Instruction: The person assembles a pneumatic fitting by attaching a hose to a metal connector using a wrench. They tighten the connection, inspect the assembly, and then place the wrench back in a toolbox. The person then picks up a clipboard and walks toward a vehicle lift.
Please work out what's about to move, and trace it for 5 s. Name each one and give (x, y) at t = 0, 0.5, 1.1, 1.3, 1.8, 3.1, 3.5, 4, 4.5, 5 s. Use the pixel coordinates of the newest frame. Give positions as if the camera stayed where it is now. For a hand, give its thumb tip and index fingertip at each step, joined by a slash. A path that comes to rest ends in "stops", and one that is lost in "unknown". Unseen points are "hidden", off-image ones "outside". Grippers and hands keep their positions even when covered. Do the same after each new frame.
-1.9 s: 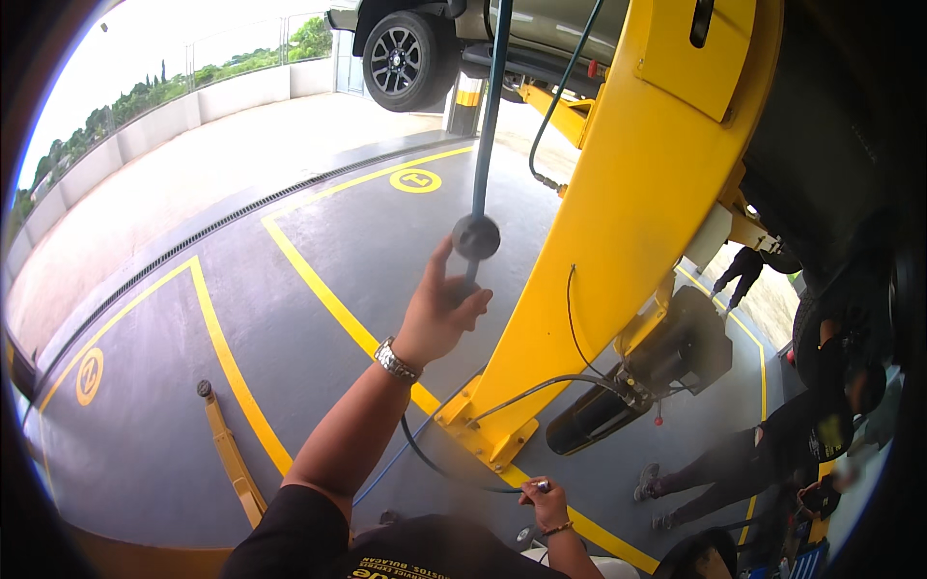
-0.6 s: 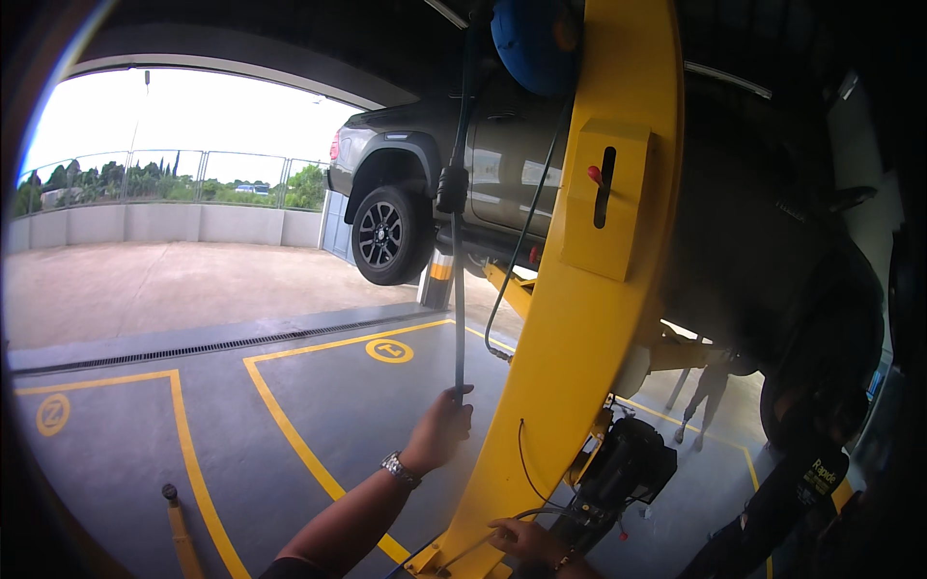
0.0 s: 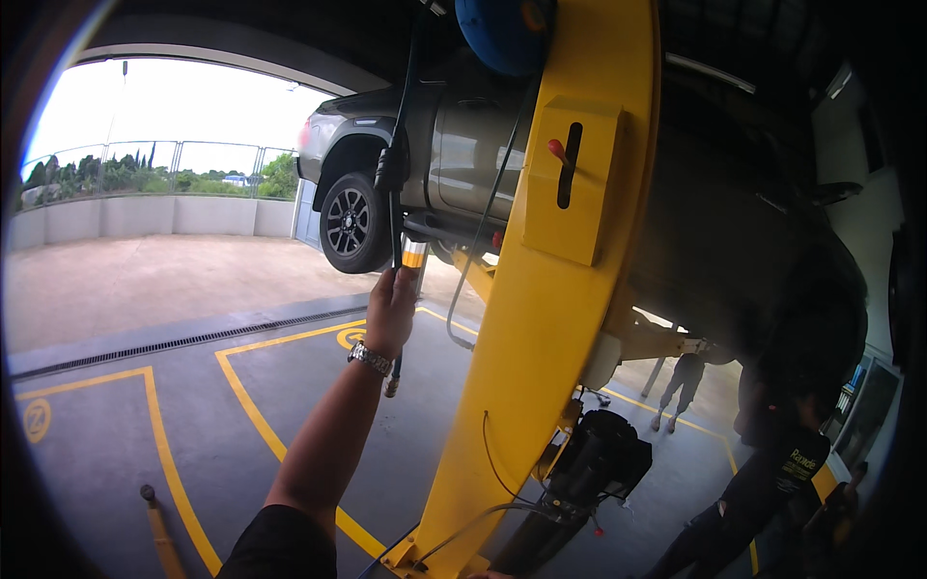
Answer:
air hose with ball stopper and metal coupler: (392, 203) (413, 265) (352, 109) (352, 109) hidden hidden hidden hidden hidden hidden
left hand: (405, 273)/(416, 282) (428, 410)/(424, 396) (426, 447)/(429, 439) (414, 552)/(415, 548) outside outside unknown
right hand: outside/(471, 578) outside/(444, 573) (402, 575)/(401, 568) outside outside unknown

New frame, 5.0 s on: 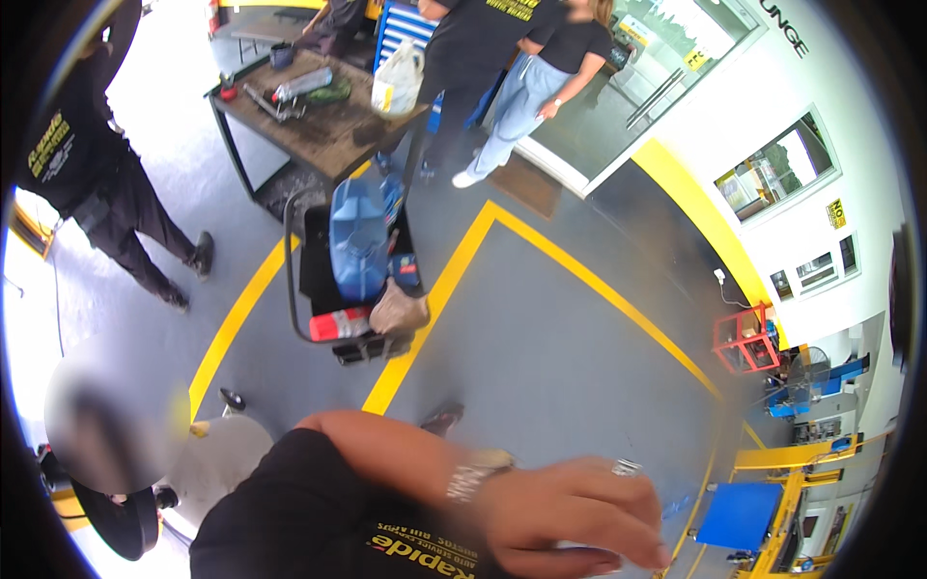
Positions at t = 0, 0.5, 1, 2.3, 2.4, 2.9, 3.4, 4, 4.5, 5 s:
black tiered utility cart with oil jugs: (356, 275) (356, 275) (338, 281) (310, 318) (301, 314) outside stops
left hand: outside/(641, 577) (757, 378)/(800, 331) (417, 248)/(408, 232) (391, 322)/(357, 316) (394, 321)/(365, 326) (422, 334)/(418, 342) (425, 286)/(419, 290) (475, 209)/(467, 214) (463, 195)/(455, 202) (465, 140)/(459, 147)
right hand: (506, 506)/(504, 505) (563, 429)/(560, 431) (579, 331)/(577, 336) (565, 223)/(566, 226) (557, 231)/(556, 233) (546, 251)/(547, 254) (558, 272)/(561, 280) (571, 237)/(571, 243) (574, 200)/(576, 208) (562, 161)/(564, 168)

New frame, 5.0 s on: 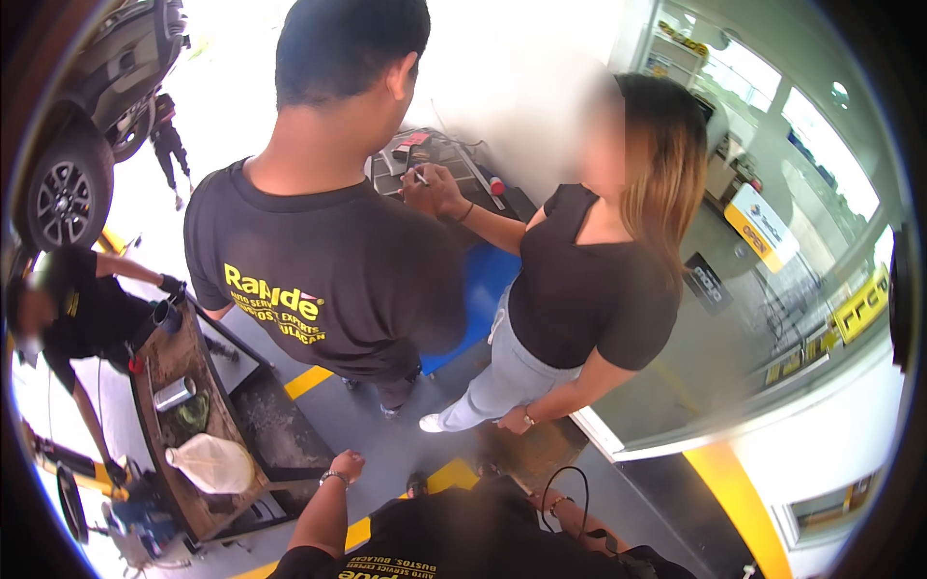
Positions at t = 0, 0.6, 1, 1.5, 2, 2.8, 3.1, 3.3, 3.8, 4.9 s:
black smartphone: hidden (526, 205) (526, 205) (526, 205) (526, 205) (526, 205) (526, 205) (526, 205) (528, 200) (400, 349)
left hand: (363, 462)/(362, 462) (416, 499)/(406, 499) (426, 496)/(416, 496) (421, 495)/(411, 494) (369, 494)/(365, 488) (392, 469)/(388, 464) (369, 484)/(364, 479) (371, 488)/(368, 485) (392, 469)/(385, 471) (420, 402)/(406, 351)
right hand: (526, 501)/(533, 502) (554, 461)/(560, 459) (547, 461)/(552, 459) (551, 474)/(558, 474) (508, 490)/(515, 491) (498, 461)/(506, 467) (491, 423)/(500, 419) (516, 348)/(529, 338) (524, 223)/(549, 208) (431, 388)/(439, 325)

